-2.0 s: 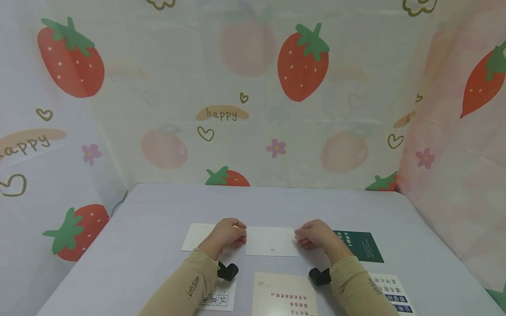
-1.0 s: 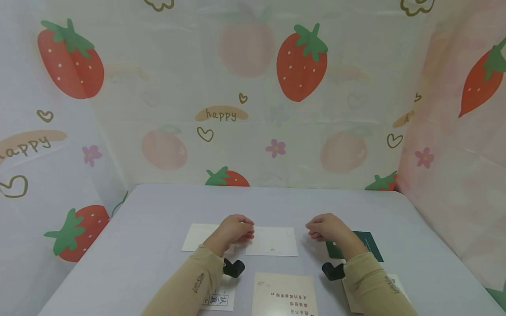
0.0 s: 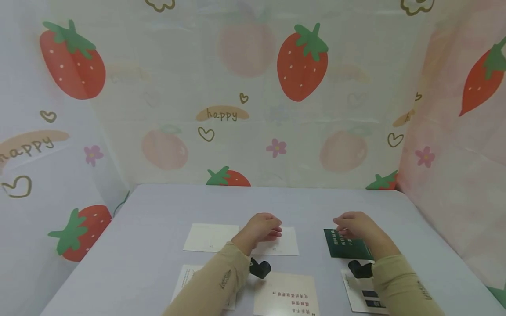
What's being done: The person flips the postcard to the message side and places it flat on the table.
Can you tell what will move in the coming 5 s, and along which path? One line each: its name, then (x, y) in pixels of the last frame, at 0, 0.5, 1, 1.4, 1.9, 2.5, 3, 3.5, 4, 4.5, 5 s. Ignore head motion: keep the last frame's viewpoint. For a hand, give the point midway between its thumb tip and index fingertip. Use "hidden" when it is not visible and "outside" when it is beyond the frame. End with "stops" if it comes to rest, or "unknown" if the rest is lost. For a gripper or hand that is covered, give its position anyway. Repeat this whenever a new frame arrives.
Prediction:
left hand: (276, 219) (291, 221) (303, 225) (307, 226) (312, 229) (314, 227) (315, 228) (314, 229) (314, 229) (316, 231) (317, 233)
right hand: (326, 218) (341, 218) (353, 221) (358, 223) (361, 226) (359, 227) (357, 226) stops

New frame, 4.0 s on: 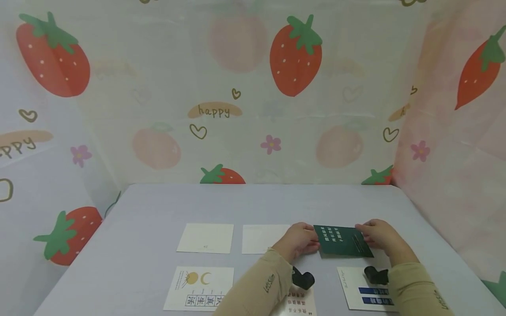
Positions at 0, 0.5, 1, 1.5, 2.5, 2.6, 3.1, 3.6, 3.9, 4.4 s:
dark green postcard with white back: (343, 241) (343, 241) (344, 241) (344, 240) (341, 237) (341, 237) (340, 236) (338, 232) (334, 230) (334, 226)

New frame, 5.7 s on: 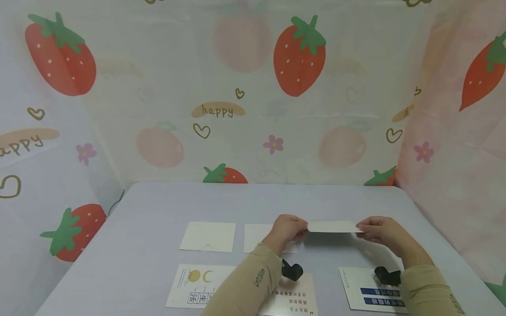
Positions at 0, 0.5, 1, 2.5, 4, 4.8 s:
dark green postcard with white back: (334, 226) (332, 228) (331, 231) (331, 238) stops
left hand: (301, 221) (300, 224) (300, 226) (301, 235) (303, 232) (320, 251)
right hand: (347, 222) (347, 227) (345, 231) (346, 234) (366, 237) unknown

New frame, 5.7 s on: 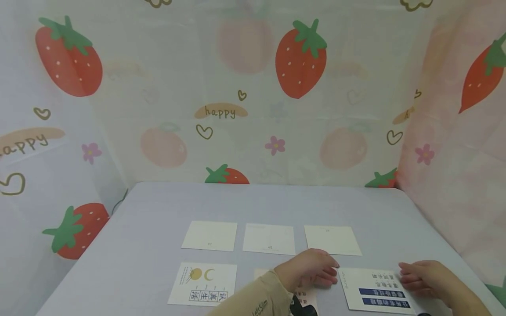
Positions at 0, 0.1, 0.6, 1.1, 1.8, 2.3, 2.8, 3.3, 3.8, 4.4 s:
white postcard with blue text stripes: (375, 291) (374, 291) (372, 291) (372, 290) (372, 288) (370, 282) (366, 275) (361, 265) (360, 259) (362, 257)
left hand: (329, 258) (329, 259) (330, 259) (330, 259) (328, 258) (328, 259) (328, 264) (324, 254) stops
right hand: (387, 263) (385, 262) (382, 262) (382, 265) (382, 266) (381, 262) (378, 255) (377, 250) (375, 245) (372, 247)

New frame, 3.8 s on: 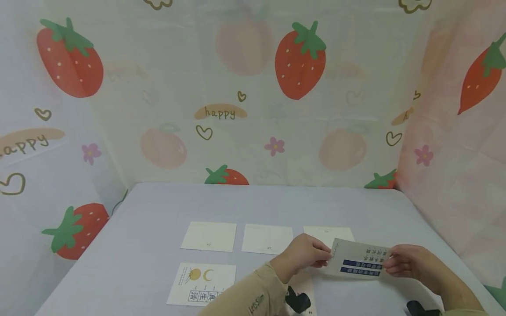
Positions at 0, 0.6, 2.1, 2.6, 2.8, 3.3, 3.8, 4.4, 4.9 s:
white postcard with blue text stripes: (359, 260) (361, 258) (356, 266) (356, 270) (356, 272) (356, 277) (357, 279) (356, 279) (350, 280)
left hand: (323, 249) (324, 252) (315, 251) (315, 253) (315, 253) (316, 256) (316, 258) (316, 257) (310, 250)
right hand: (374, 245) (371, 247) (368, 255) (369, 260) (369, 261) (370, 265) (370, 267) (372, 266) (367, 254)

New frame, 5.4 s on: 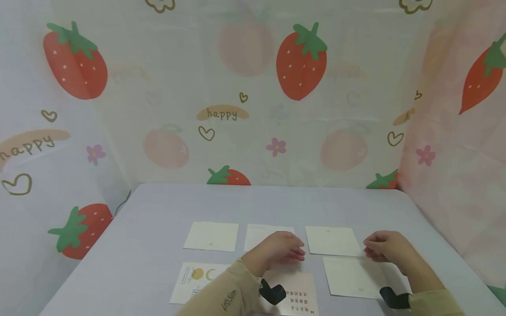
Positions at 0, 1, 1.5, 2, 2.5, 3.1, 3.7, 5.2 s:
left hand: (296, 238) (264, 240) (254, 247) (245, 251) (245, 252) (248, 253) stops
right hand: (354, 238) (323, 241) (319, 247) (315, 253) (311, 260) (307, 259) stops

